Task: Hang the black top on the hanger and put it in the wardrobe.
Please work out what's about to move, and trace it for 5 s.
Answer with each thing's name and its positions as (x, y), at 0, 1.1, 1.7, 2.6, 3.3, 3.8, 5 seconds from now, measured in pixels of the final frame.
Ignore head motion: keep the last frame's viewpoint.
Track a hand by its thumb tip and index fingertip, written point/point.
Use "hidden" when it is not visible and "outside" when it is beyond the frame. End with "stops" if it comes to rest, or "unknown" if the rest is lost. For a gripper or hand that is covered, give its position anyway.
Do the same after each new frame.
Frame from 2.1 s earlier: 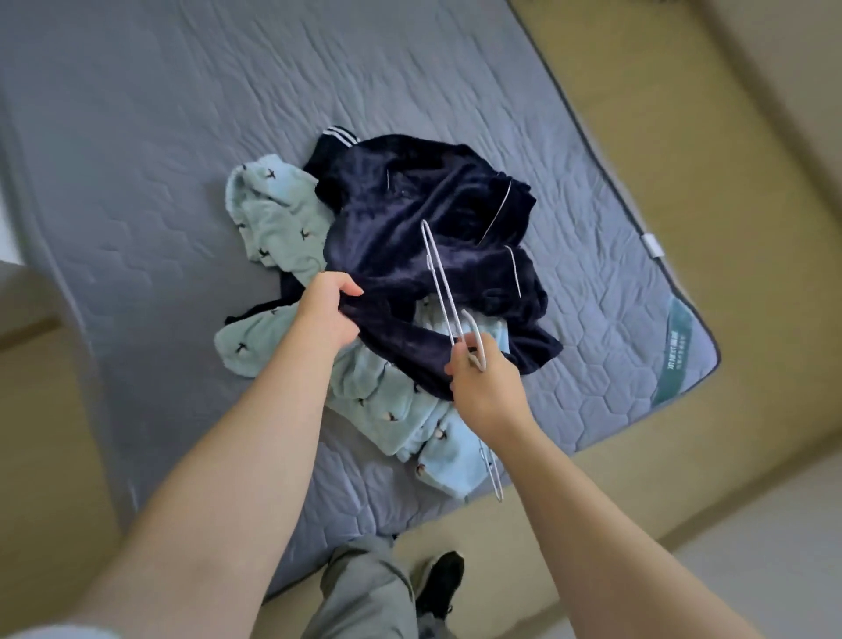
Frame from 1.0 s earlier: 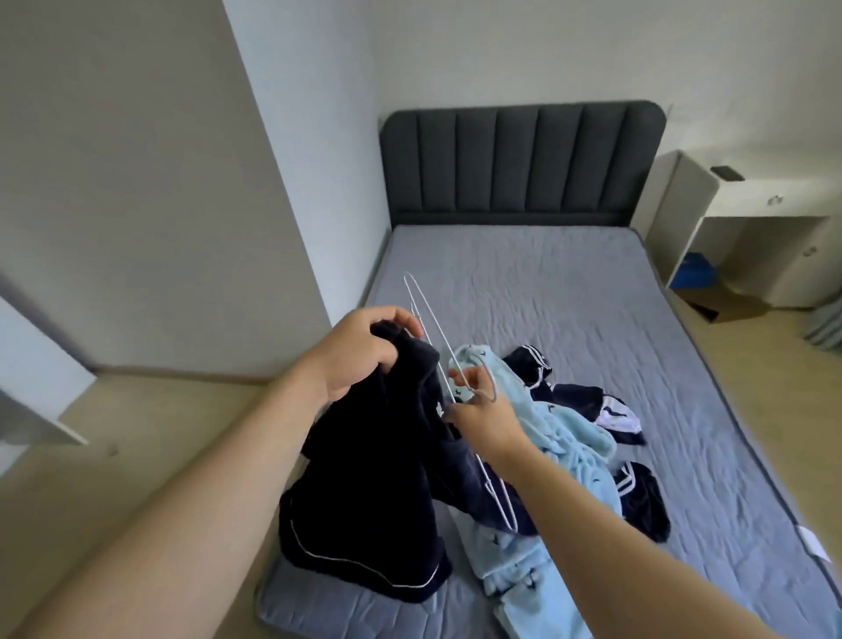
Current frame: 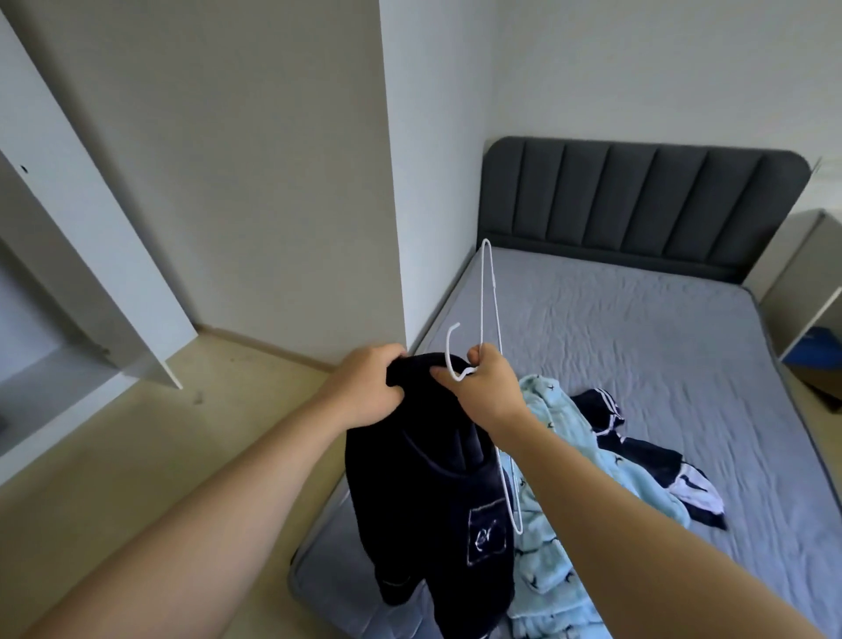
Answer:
black velvet top: (428, 487) (369, 497) (328, 502) (295, 489) (326, 507) (368, 539) (148, 534)
white wire hanger: (489, 375) (435, 304) (335, 337) (320, 362) (355, 391) (358, 383) (85, 394)
left hand: (395, 389)/(404, 378) (304, 356)/(361, 341) (193, 329)/(273, 286) (85, 366)/(138, 364) (186, 370)/(223, 363) (308, 397)/(314, 406) (22, 391)/outside
right hand: (433, 367)/(468, 367) (482, 298)/(491, 338) (386, 363)/(379, 365) (394, 362)/(408, 378) (375, 369)/(388, 412) (346, 352)/(369, 392) (199, 376)/(246, 389)

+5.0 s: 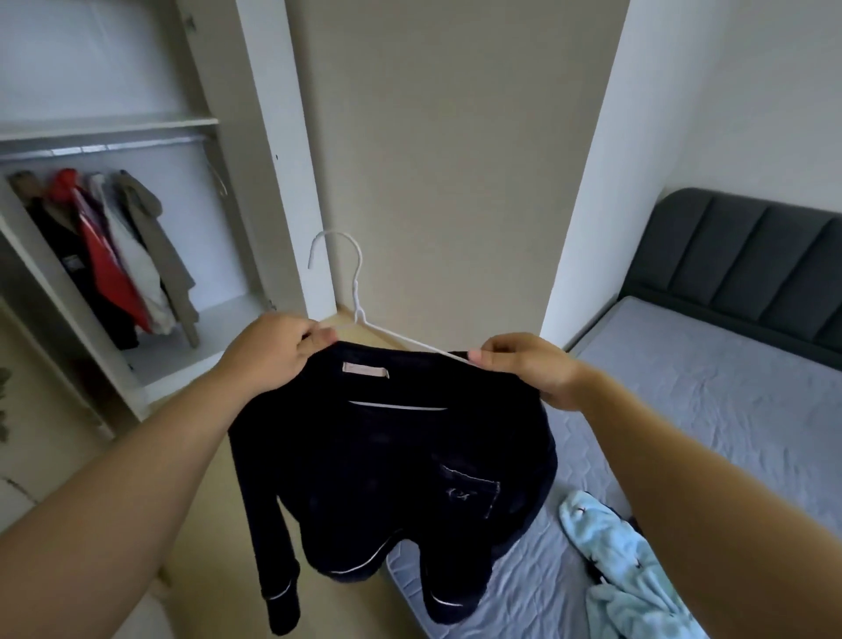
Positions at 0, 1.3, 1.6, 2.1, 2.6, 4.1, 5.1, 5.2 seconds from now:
black velvet top: (395, 468) (356, 395) (352, 380) (348, 374) (367, 381) (373, 392) (330, 354) (310, 348)
white wire hanger: (375, 343) (333, 268) (326, 261) (318, 255) (335, 253) (375, 255) (291, 262) (270, 261)
left hand: (341, 328)/(294, 354) (308, 261)/(272, 306) (297, 259)/(262, 303) (291, 252)/(254, 296) (228, 312)/(222, 326) (255, 314)/(259, 309) (275, 278)/(267, 287) (247, 273)/(242, 292)
right hand: (465, 354)/(477, 375) (443, 298)/(438, 268) (469, 287)/(456, 272) (386, 263)/(383, 264) (400, 251)/(408, 260) (438, 262)/(446, 270) (350, 260)/(361, 264) (326, 259)/(337, 263)

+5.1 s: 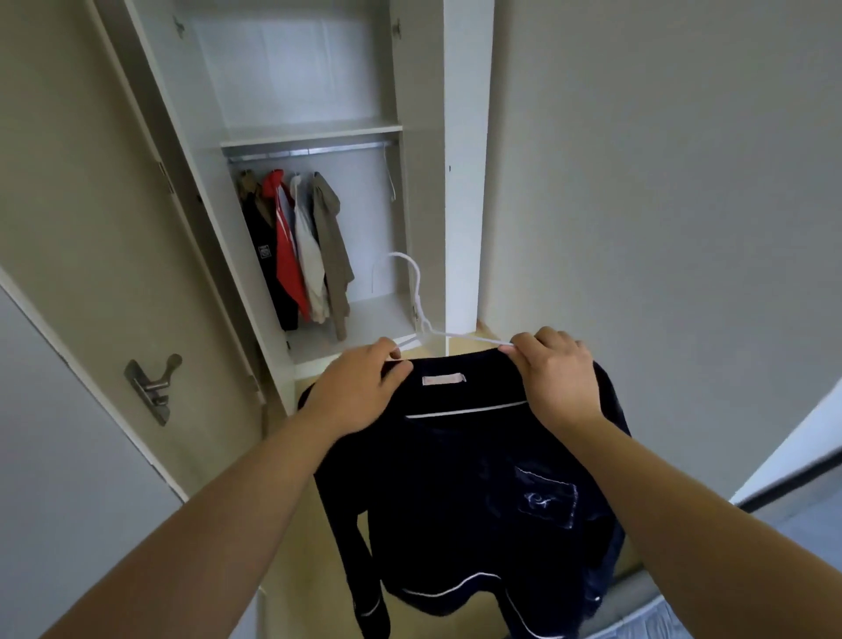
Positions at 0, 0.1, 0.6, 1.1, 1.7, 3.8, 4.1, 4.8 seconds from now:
black velvet top: (454, 487) (441, 472) (370, 393) (383, 337) (389, 290) hidden (347, 244) (355, 247)
white wire hanger: (432, 337) (409, 327) (360, 260) (364, 229) (365, 202) hidden (341, 185) (335, 170)
left hand: (406, 359)/(395, 364) (376, 337)/(366, 358) (325, 255)/(316, 273) (342, 224)/(337, 233) (357, 195)/(359, 197) unknown
right hand: (512, 347)/(526, 355) (478, 334)/(492, 340) (402, 269)/(404, 270) (403, 238)/(402, 241) (383, 206)/(382, 210) unknown

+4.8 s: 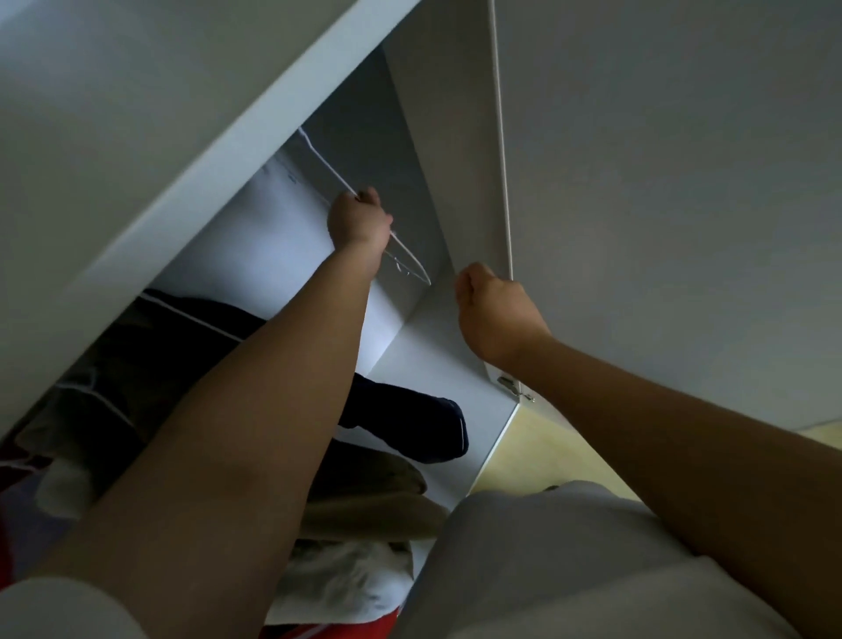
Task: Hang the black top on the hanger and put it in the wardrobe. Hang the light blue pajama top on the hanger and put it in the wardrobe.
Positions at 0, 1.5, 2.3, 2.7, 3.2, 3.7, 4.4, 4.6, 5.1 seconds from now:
white wire hanger: (368, 217) outside hidden hidden hidden hidden hidden hidden hidden
left hand: (365, 198)/(379, 208) (829, 541)/(820, 586) unknown
right hand: (465, 279)/(463, 290) outside unknown

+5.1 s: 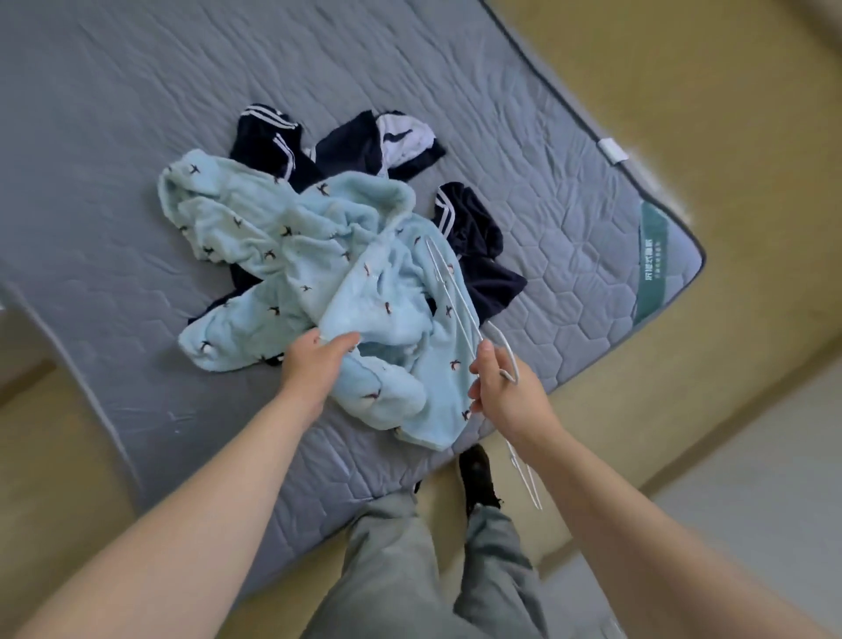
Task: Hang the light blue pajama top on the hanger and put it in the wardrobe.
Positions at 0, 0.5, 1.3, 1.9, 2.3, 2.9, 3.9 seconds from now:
white wire hanger: (480, 362) (382, 464) hidden outside hidden hidden hidden
light blue pajama top: (362, 310) (265, 441) outside outside outside outside outside
left hand: (353, 332)/(349, 343) outside outside unknown
right hand: (479, 343)/(473, 375) (314, 402)/(344, 420) unknown

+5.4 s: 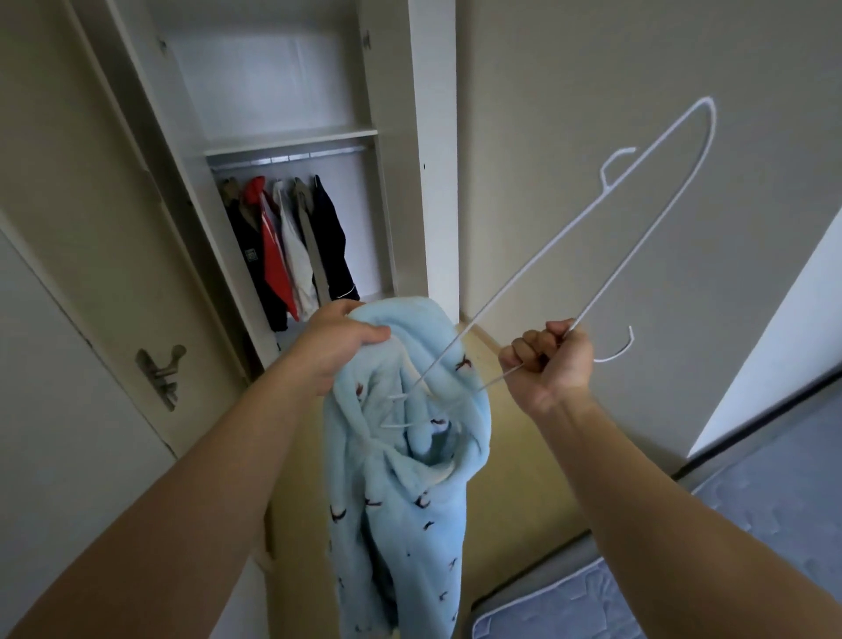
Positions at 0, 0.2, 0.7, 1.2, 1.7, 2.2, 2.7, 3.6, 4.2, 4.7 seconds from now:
white wire hanger: (559, 283) (524, 292) (436, 326) (406, 357) (425, 378) (452, 380) (445, 358) (459, 377) (465, 374) (463, 363)
light blue pajama top: (401, 461) (386, 465) (377, 467) (390, 465) (387, 469) (401, 474) (440, 489) (441, 494) (453, 491) (458, 478)
left hand: (388, 333)/(380, 319) (380, 342)/(370, 327) (376, 333)/(370, 311) (296, 315)/(278, 296) (292, 344)/(263, 319) (290, 362)/(292, 333) (389, 385)/(372, 346) (416, 410)/(395, 392) (433, 370)/(411, 365) (413, 367)/(398, 368)
right hand: (541, 336)/(557, 353) (520, 339)/(533, 350) (469, 376)/(464, 387) (465, 363)/(477, 395) (469, 383)/(494, 399) (453, 376)/(469, 406) (442, 350)/(459, 379) (457, 361)/(481, 384) (462, 359)/(487, 392) (498, 393)/(495, 323)

